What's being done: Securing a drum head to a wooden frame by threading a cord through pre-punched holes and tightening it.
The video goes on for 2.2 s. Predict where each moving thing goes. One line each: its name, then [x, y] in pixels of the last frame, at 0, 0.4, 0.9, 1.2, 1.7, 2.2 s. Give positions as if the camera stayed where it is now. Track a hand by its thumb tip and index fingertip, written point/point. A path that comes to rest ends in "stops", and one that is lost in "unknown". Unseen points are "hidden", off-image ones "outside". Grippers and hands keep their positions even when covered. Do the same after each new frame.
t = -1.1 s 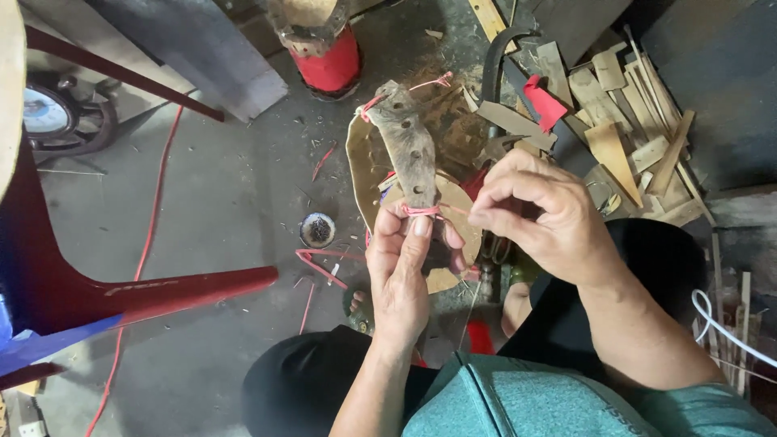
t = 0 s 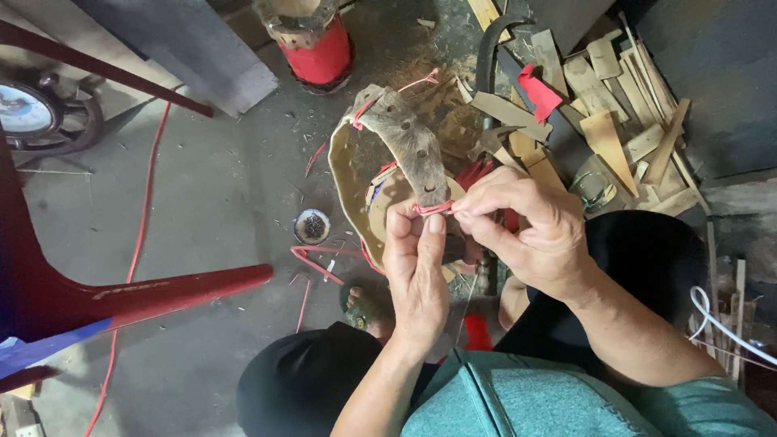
left hand: [433, 220]/[443, 204] [450, 219]/[448, 204] [428, 215]/[428, 210] [427, 214]/[430, 210] [438, 214]/[442, 207] [439, 212]/[439, 196]
right hand: [456, 212]/[467, 210] [456, 206]/[476, 213] [452, 213]/[444, 216] [450, 213]/[446, 212] [456, 207]/[459, 211] [451, 205]/[456, 197]

